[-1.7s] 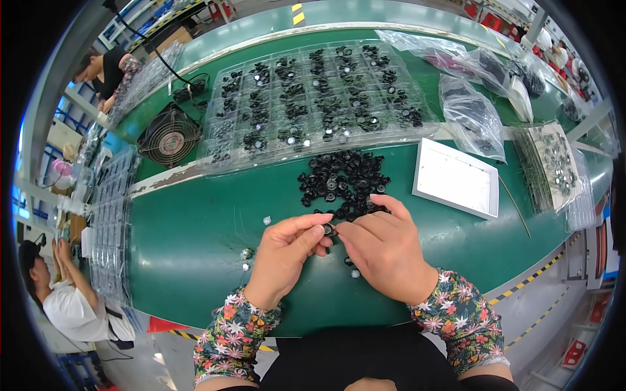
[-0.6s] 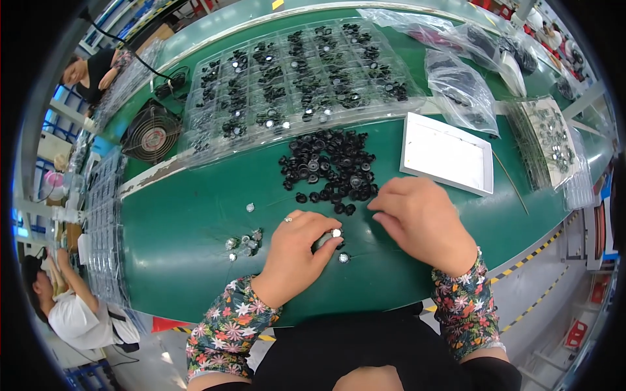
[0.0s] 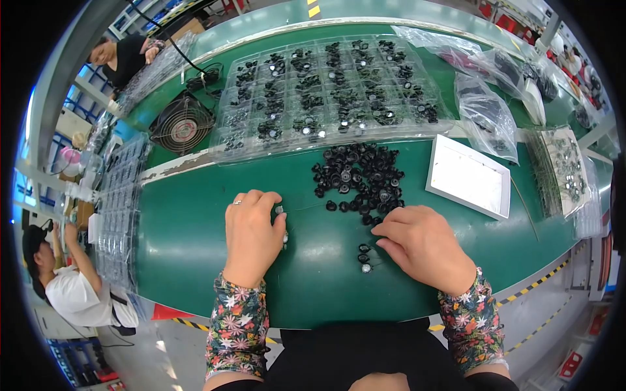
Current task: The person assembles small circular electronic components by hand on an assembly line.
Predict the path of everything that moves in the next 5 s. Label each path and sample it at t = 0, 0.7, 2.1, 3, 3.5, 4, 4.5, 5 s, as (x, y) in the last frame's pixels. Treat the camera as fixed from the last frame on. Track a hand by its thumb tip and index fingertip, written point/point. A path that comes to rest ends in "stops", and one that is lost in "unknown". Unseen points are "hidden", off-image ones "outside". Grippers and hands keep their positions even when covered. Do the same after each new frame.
small silver speaker driver with thin wires: hidden (351, 231) (350, 227) (338, 221) (349, 223) (354, 225) (347, 216) (353, 220)
left hand: (281, 212)/(279, 200) (350, 242)/(352, 234) (348, 230)/(349, 218) (333, 219)/(339, 211) (346, 224)/(349, 212) (346, 226)/(352, 213) (337, 217)/(344, 200) (343, 224)/(350, 207)
right hand: (391, 245)/(387, 234) (364, 236)/(366, 227) (368, 230)/(369, 225) (465, 179)/(468, 179) (368, 234)/(373, 216) (364, 231)/(368, 224) (366, 226)/(369, 212) (364, 226)/(366, 217)

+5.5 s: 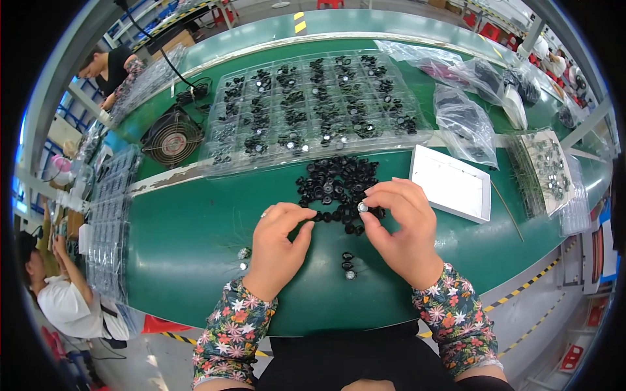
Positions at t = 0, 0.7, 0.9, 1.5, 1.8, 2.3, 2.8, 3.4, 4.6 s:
small silver speaker driver with thin wires: (363, 207) (341, 231) (337, 235) (337, 236) (336, 238) stops
black round plastic housing: (319, 216) (330, 231) (328, 238) (330, 235) (331, 237) stops
left hand: (312, 225)/(315, 209) (325, 236)/(332, 225) (324, 236)/(337, 229) (328, 241)/(339, 221) (328, 243)/(337, 227) (329, 243)/(337, 226) (328, 246)/(337, 233) stops
right hand: (369, 215)/(375, 205) (353, 239)/(355, 225) (350, 242)/(349, 229) (350, 241)/(351, 227) (348, 242)/(348, 230) (348, 243)/(347, 233) (351, 249)/(344, 235) (344, 246)/(348, 235) (342, 242)/(349, 234)

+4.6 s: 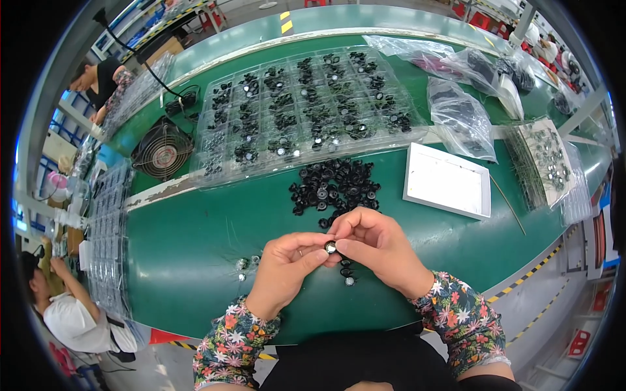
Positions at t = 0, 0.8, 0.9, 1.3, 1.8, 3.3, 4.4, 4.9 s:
small silver speaker driver with thin wires: (331, 248) (330, 249) (329, 247) (330, 243) (331, 246) hidden (326, 233) (328, 240)
black round plastic housing: (331, 247) (330, 248) (329, 247) (330, 243) (331, 246) hidden (326, 233) (329, 240)
left hand: (328, 255)/(336, 238) (328, 257)/(336, 242) (325, 255)/(334, 240) (323, 249)/(333, 234) (328, 255)/(338, 235) (358, 226)/(356, 226) (332, 242)/(335, 222) (334, 251)/(338, 227)
right hand: (339, 249)/(346, 241) (338, 251)/(344, 243) (337, 250)/(343, 241) (339, 247)/(341, 240) (340, 248)/(344, 246) (367, 217)/(373, 218) (344, 238)/(338, 226) (350, 244)/(346, 239)

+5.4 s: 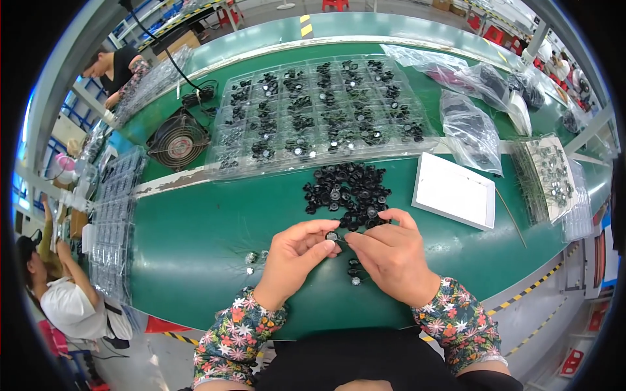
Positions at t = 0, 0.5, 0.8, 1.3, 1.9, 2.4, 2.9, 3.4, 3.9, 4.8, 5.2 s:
small silver speaker driver with thin wires: (332, 237) (317, 232) (349, 255) (357, 270) hidden hidden hidden hidden hidden hidden hidden
black round plastic housing: (332, 237) (317, 231) (349, 255) (357, 270) hidden hidden hidden hidden hidden hidden hidden
small silver speaker driver with thin wires: hidden hidden hidden hidden (275, 247) (285, 242) (308, 236) (309, 228) (310, 229) hidden hidden
left hand: (335, 248)/(341, 225) (323, 241)/(327, 223) (352, 260)/(356, 248) (352, 272)/(359, 258) (283, 258)/(290, 237) (289, 244)/(292, 233) (303, 234)/(306, 223) (306, 225)/(306, 220) (309, 228)/(306, 222) (286, 214)/(290, 206) (357, 231)/(358, 217)
right hand: (362, 247)/(356, 240) (397, 231)/(397, 226) (404, 228)/(401, 222) (379, 261)/(374, 257) (328, 266)/(326, 263) (303, 251)/(293, 233) (312, 238)/(317, 233) (314, 230)/(316, 224) (316, 226)/(315, 222) (347, 197)/(350, 196) (367, 191)/(365, 202)

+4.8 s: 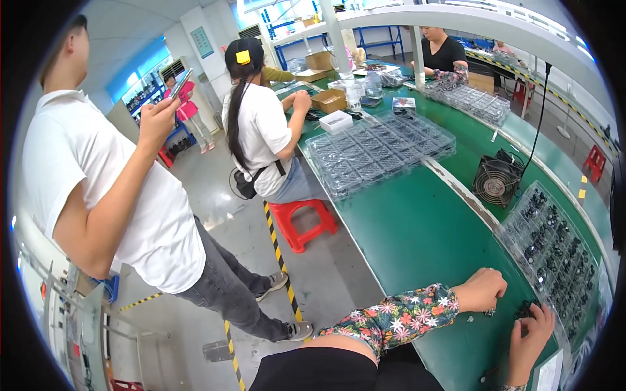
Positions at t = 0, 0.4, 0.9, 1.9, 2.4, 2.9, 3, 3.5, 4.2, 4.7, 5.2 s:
small silver speaker driver with thin wires: hidden hidden hidden (518, 337) (522, 343) (526, 352) (526, 353) (525, 357) (525, 355) (525, 357) (532, 358)
left hand: (497, 296)/(504, 294) (531, 347)/(544, 340) (531, 347)/(536, 341) (515, 334)/(522, 332) (520, 343)/(524, 342) (524, 352)/(525, 349) (524, 353)/(526, 350) (523, 356)/(525, 350) (526, 353)/(525, 349) (523, 355)/(523, 349) (484, 342)/(500, 330)
right hand: (526, 326)/(529, 327) (543, 335)/(534, 338) (534, 356)/(530, 355) (513, 347)/(526, 343) (519, 351)/(528, 349) (528, 358)/(532, 357) (529, 358)/(532, 357) (528, 358)/(529, 361) (529, 358)/(529, 358) (525, 362)/(527, 361) (534, 363)/(538, 360)

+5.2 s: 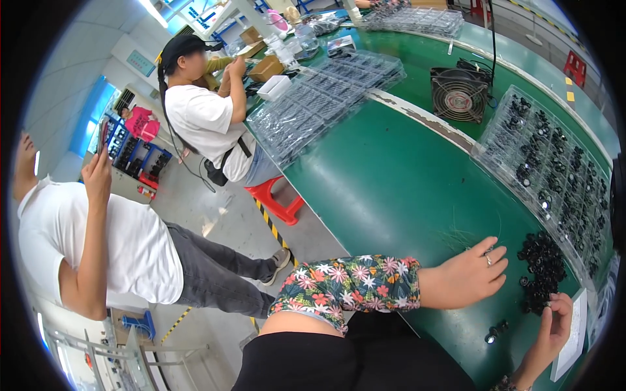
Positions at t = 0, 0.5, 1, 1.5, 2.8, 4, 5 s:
small silver speaker driver with thin wires: (548, 304) (537, 296) (536, 294) (524, 291) (521, 290) (520, 279) (526, 288)
left hand: (486, 291)/(504, 274) (480, 251)/(495, 245) (526, 272)/(532, 270) (517, 295)/(528, 288) (515, 287)/(523, 286) (517, 272)/(521, 277) (521, 282)/(524, 286)
right hand: (552, 311)/(555, 306) (539, 307)/(544, 306) (535, 303)/(544, 303) (525, 305)/(536, 299) (523, 305)/(531, 300) (576, 313)/(579, 313) (527, 298)/(536, 296)

